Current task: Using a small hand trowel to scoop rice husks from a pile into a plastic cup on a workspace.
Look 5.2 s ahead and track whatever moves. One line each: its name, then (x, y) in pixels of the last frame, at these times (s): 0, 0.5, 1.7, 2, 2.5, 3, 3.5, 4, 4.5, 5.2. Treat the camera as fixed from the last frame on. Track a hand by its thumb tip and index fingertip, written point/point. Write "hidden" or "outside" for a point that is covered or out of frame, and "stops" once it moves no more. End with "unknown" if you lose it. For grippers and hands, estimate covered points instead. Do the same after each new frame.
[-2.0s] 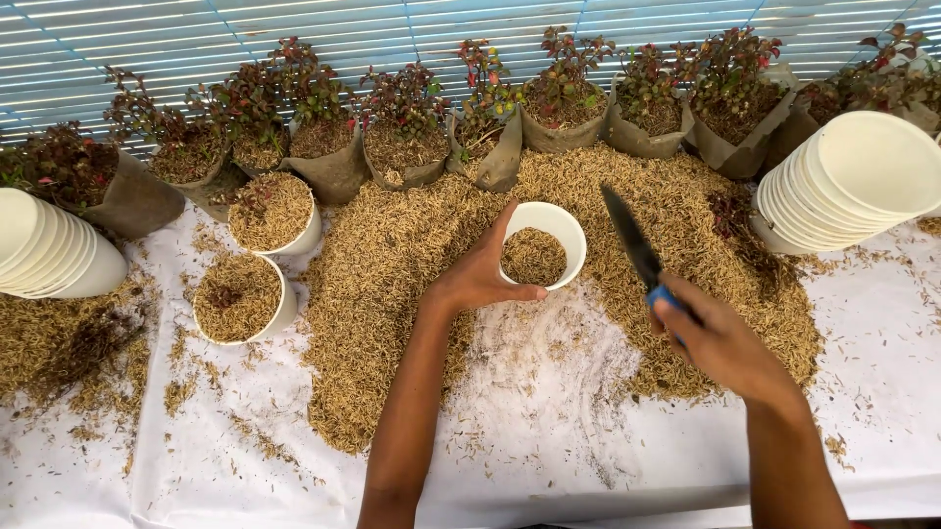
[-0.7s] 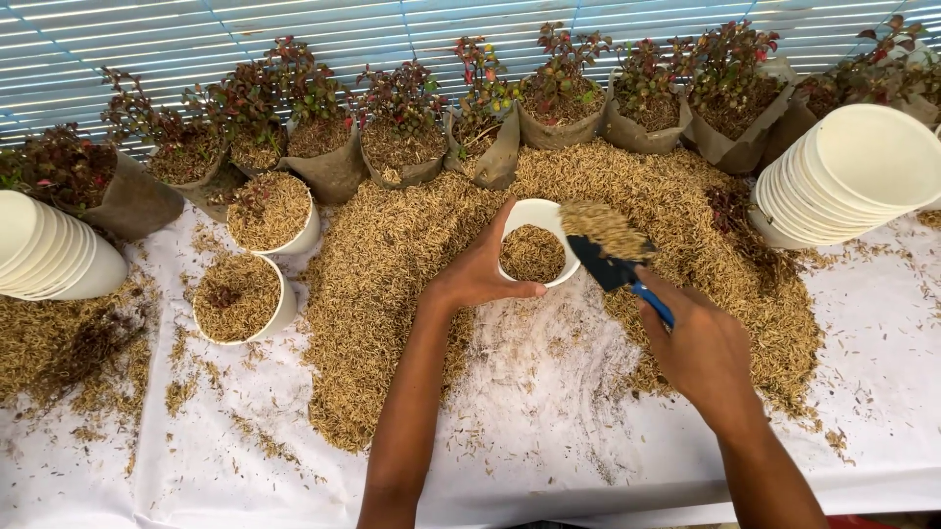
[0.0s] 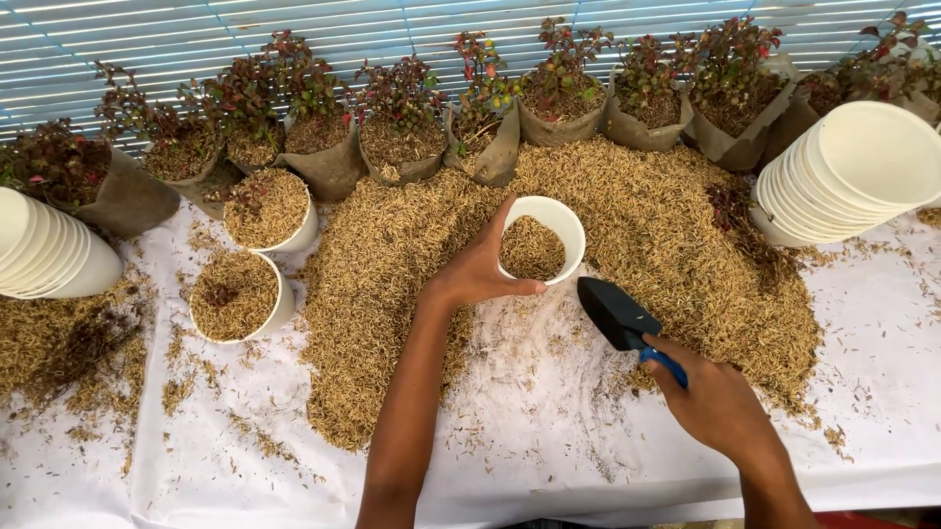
black hand trowel with blue handle: (632, 332) (610, 290) (593, 134) (573, 161) (597, 152) (571, 186) (561, 205) (561, 208) (554, 206) (562, 208)
right hand: (651, 363)/(645, 338) (618, 314)/(621, 286) (614, 189)/(615, 152) (602, 185)/(577, 178) (564, 216)/(562, 176) (557, 195)/(550, 200) (570, 207)/(561, 212) (574, 214)/(567, 224) (575, 207)/(559, 203) (578, 201)/(566, 207)

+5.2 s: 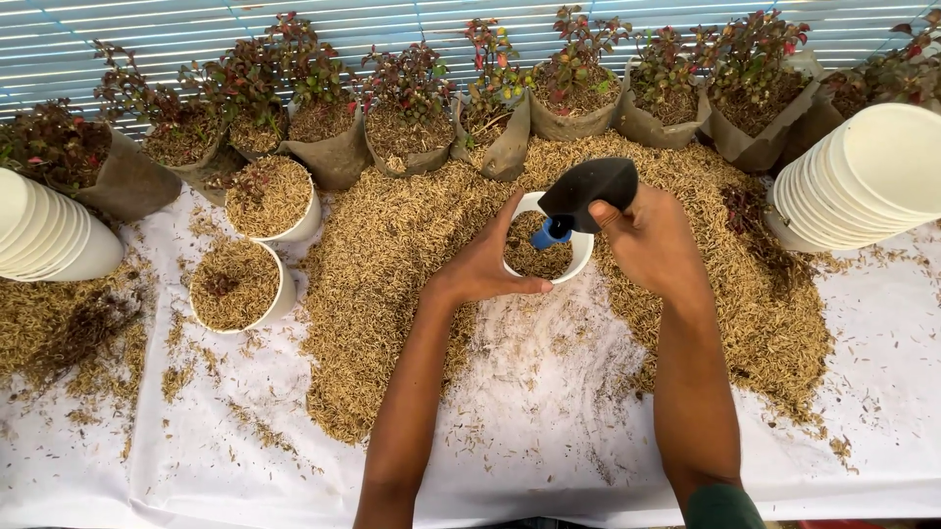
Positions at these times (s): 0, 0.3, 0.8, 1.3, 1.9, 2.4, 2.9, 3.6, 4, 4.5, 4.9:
black hand trowel with blue handle: (573, 206) (571, 210) (554, 218) (553, 214) (571, 206) (576, 198) (568, 204) (574, 199) (553, 215) (564, 197) (558, 217)
right hand: (590, 199)/(578, 204) (594, 210)/(574, 209) (580, 221)/(560, 219) (576, 219)/(553, 208) (596, 206)/(589, 212) (598, 195)/(596, 213) (599, 198)/(585, 210) (600, 197)/(590, 207) (576, 218)/(553, 216) (593, 204)/(573, 196) (584, 226)/(563, 215)

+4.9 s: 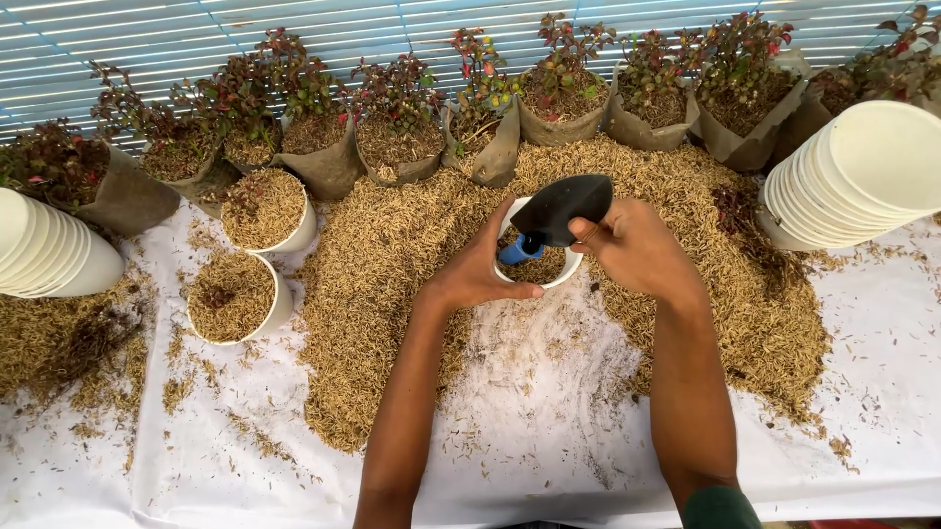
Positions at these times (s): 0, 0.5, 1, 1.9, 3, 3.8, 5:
black hand trowel with blue handle: (547, 222) (548, 220) (570, 198) (550, 209) (572, 210) (574, 203) (543, 215)
right hand: (573, 230)/(553, 219) (589, 240)/(567, 229) (598, 205)/(593, 218) (582, 216)/(571, 221) (605, 208)/(595, 217) (606, 207)/(599, 221) (577, 208)/(556, 212)

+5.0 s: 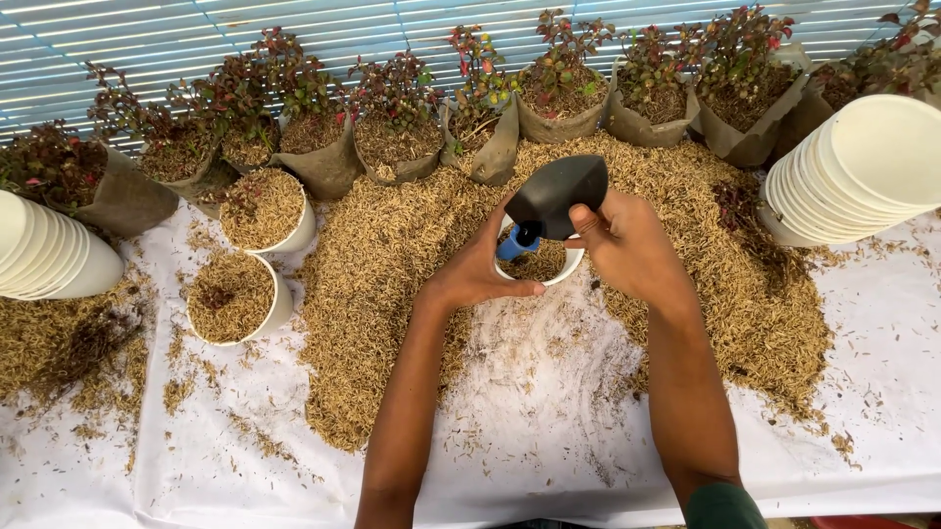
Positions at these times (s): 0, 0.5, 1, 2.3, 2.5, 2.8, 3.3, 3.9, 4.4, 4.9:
black hand trowel with blue handle: (544, 212) (559, 215) (581, 205) (562, 199) (556, 201) (547, 213) (560, 209) (550, 215) (532, 223) (546, 206)
right hand: (578, 205)/(556, 209) (592, 205)/(575, 220) (614, 193)/(606, 214) (608, 203)/(584, 203) (595, 202)/(571, 203) (587, 214)/(558, 208) (605, 211)/(578, 202) (592, 219)/(570, 219) (569, 221)/(542, 222) (581, 208)/(562, 216)

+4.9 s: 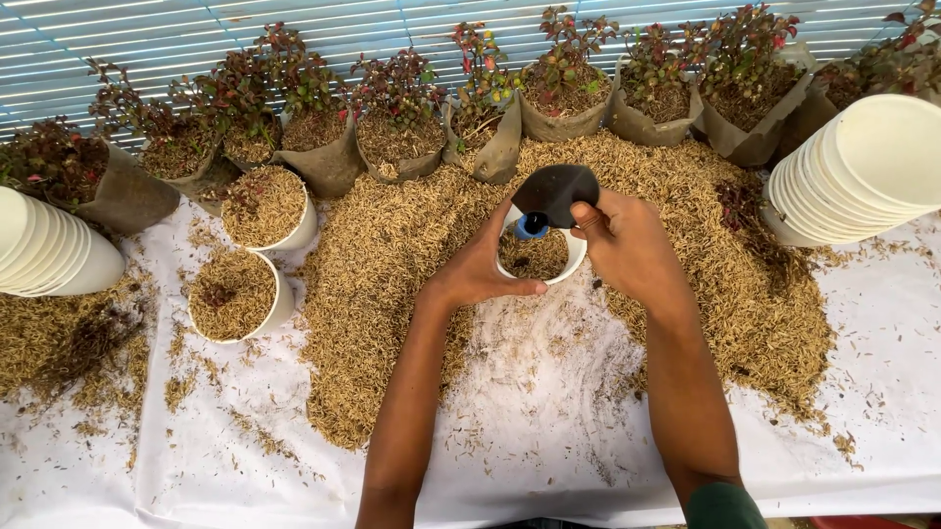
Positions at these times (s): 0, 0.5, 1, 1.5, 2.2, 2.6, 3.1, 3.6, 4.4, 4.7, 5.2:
black hand trowel with blue handle: (545, 206) (553, 212) (544, 216) (532, 220) (537, 220) (565, 201) (560, 211) (540, 217) (566, 194) (580, 196) (570, 213)
right hand: (581, 207)/(562, 216) (595, 217)/(566, 216) (586, 218)/(562, 221) (566, 219)/(547, 227) (574, 217)/(552, 218) (608, 199)/(590, 199) (597, 202)/(577, 211) (579, 210)/(554, 219) (610, 194)/(585, 189) (619, 191)/(604, 204) (605, 201)/(588, 219)

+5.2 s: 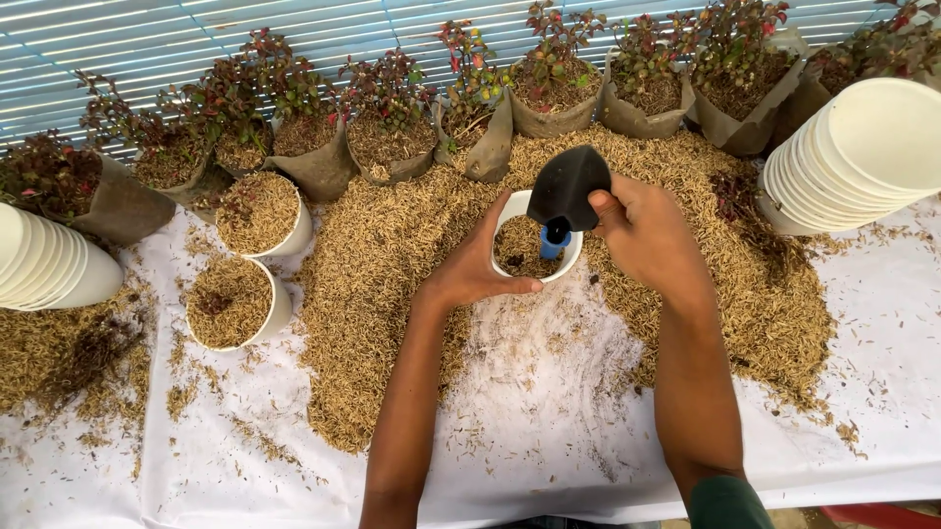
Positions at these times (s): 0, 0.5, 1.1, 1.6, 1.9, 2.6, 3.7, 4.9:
black hand trowel with blue handle: (563, 207) (543, 208) (623, 150) (658, 131) (613, 166) (634, 343) (603, 243) (634, 277)
right hand: (598, 194)/(581, 213) (564, 214)/(547, 211) (640, 150)/(631, 135) (661, 158)/(640, 131) (623, 201)/(602, 164) (653, 377)/(641, 343) (626, 287)/(622, 252) (653, 324)/(651, 294)

